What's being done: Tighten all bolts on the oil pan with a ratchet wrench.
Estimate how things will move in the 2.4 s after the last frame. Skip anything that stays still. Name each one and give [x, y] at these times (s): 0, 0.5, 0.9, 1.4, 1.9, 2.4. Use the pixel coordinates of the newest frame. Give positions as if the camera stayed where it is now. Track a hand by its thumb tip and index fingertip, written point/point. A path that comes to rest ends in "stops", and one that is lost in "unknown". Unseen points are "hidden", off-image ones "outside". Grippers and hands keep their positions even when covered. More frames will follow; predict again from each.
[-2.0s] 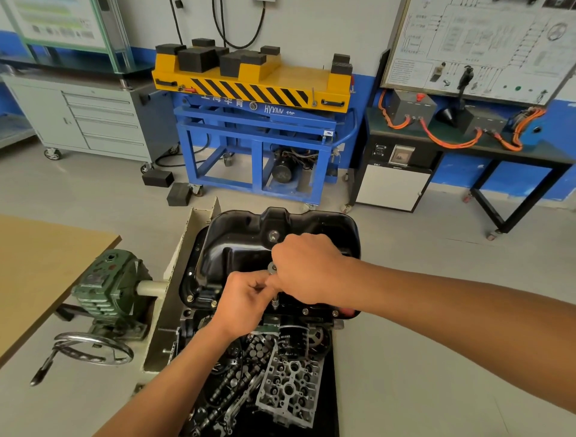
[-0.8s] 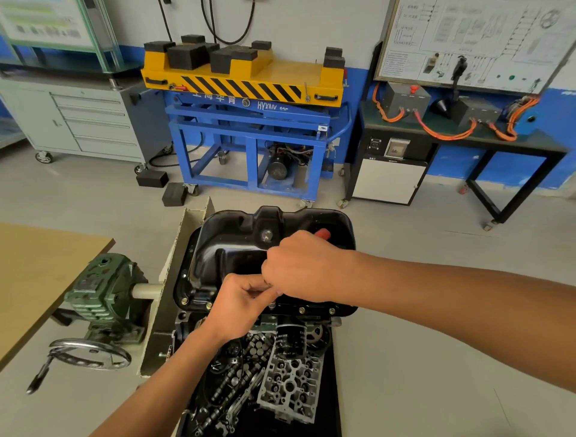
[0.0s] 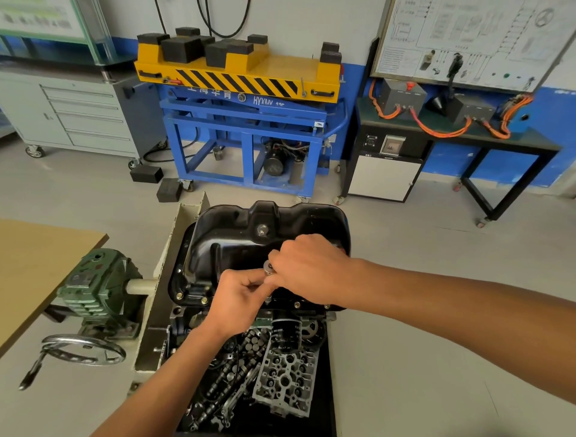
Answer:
red-handled ratchet wrench: [286, 266] [272, 249] [272, 249] [274, 236] [253, 261] [256, 294]
left hand: [280, 272]/[266, 299] [280, 285]/[275, 301] [276, 281]/[270, 298] [274, 270]/[274, 281] [242, 274]/[229, 288] [239, 272]/[222, 286]
right hand: [265, 273]/[279, 268] [269, 289]/[274, 265] [263, 289]/[273, 261] [253, 274]/[277, 248] [222, 271]/[256, 260] [216, 262]/[242, 267]

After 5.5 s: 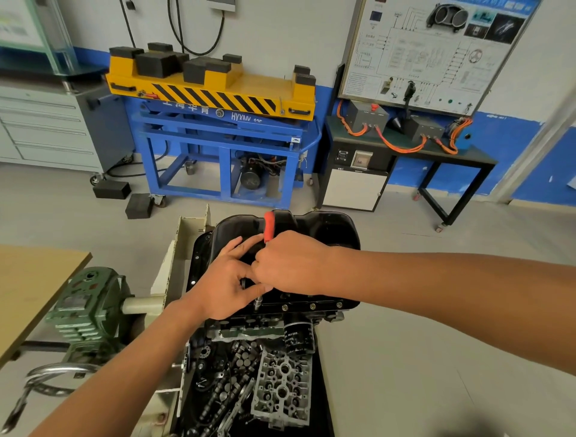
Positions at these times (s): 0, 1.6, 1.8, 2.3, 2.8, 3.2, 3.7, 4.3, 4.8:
red-handled ratchet wrench: [268, 238] [231, 268] [247, 246] [278, 305] [238, 262] [270, 238] [263, 308] [239, 251] [241, 246]

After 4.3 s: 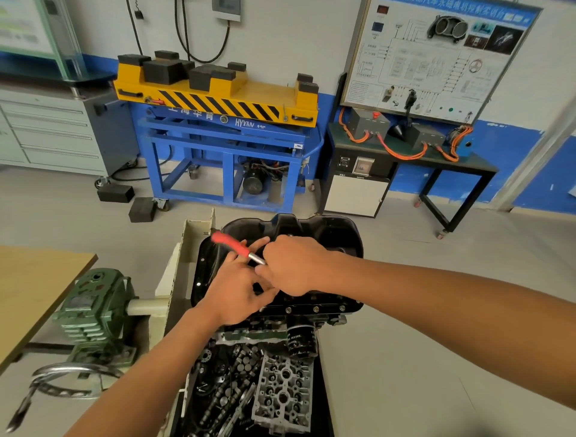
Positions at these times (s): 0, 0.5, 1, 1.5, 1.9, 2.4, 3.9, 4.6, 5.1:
red-handled ratchet wrench: [246, 253] [247, 248] [289, 312] [257, 243] [281, 313] [234, 282] [260, 243] [243, 300] [264, 242]
right hand: [260, 263]/[276, 275] [260, 263]/[272, 272] [286, 285]/[286, 291] [260, 256]/[276, 274] [283, 278]/[282, 284] [253, 276]/[274, 279] [256, 258]/[276, 271] [259, 289]/[271, 289] [265, 258]/[278, 270]

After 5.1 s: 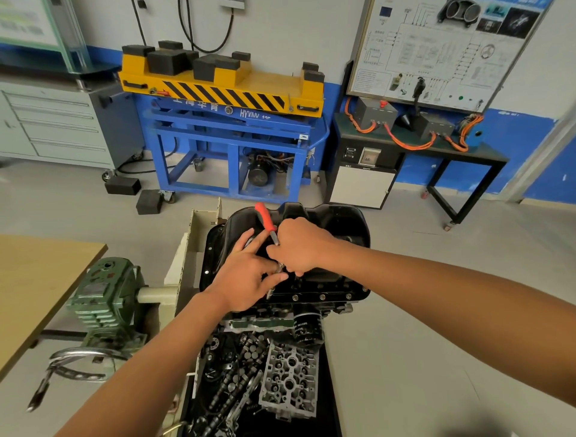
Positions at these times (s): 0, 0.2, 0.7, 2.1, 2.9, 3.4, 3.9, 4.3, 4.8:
red-handled ratchet wrench: [271, 230] [257, 296] [304, 293] [245, 248] [262, 301] [257, 293] [244, 286] [264, 299] [242, 287]
left hand: [284, 270]/[277, 279] [278, 272]/[283, 269] [281, 272]/[278, 280] [282, 275]/[278, 277] [278, 273]/[281, 275] [274, 278]/[273, 280] [275, 272]/[275, 266] [274, 274]/[270, 280] [274, 270]/[280, 258]
right hand: [272, 246]/[286, 258] [276, 270]/[279, 280] [293, 277]/[286, 284] [259, 253]/[271, 261] [278, 273]/[285, 277] [269, 286]/[272, 280] [254, 272]/[274, 260] [267, 283]/[277, 267] [255, 273]/[276, 265]

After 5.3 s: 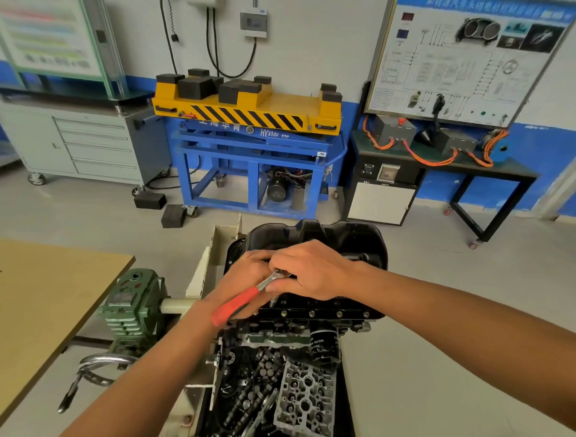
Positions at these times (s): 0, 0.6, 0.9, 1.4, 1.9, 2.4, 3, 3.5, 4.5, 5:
red-handled ratchet wrench: [252, 293] [214, 290] [219, 283] [279, 252] [225, 309] [228, 310] [289, 264] [224, 273] [282, 262] [264, 246]
left hand: [286, 277]/[281, 282] [253, 284]/[244, 300] [259, 290]/[247, 303] [265, 284]/[265, 292] [252, 307]/[256, 314] [252, 299]/[256, 312] [270, 292]/[278, 297] [252, 306]/[255, 320] [261, 288]/[269, 291] [254, 298]/[264, 304]
right hand: [266, 281]/[284, 272] [225, 286]/[246, 279] [230, 282]/[262, 282] [266, 254]/[267, 274] [252, 293]/[227, 294] [236, 303]/[233, 275] [277, 265]/[275, 292] [242, 276]/[231, 276] [260, 261]/[257, 271] [248, 255]/[245, 274]

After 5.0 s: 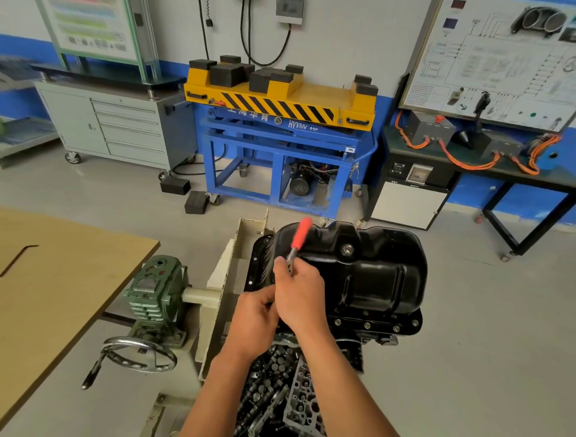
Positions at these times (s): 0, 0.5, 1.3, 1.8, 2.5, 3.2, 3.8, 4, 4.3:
red-handled ratchet wrench: [295, 249] [246, 294] [306, 253] [262, 291] [265, 262] [291, 250] [311, 304] [285, 314] [256, 269]
left hand: [280, 302]/[292, 310] [280, 299]/[283, 309] [293, 285]/[297, 285] [298, 283]/[288, 290] [298, 294]/[298, 306] [296, 284]/[286, 300] [296, 287]/[295, 296] [292, 289]/[282, 304] [298, 292]/[293, 302]
right hand: [278, 257]/[274, 277] [264, 295]/[257, 287] [289, 256]/[287, 270] [289, 282]/[280, 291] [274, 271]/[306, 277] [280, 266]/[303, 264] [307, 281]/[295, 297] [285, 301]/[282, 296] [265, 276]/[296, 281]

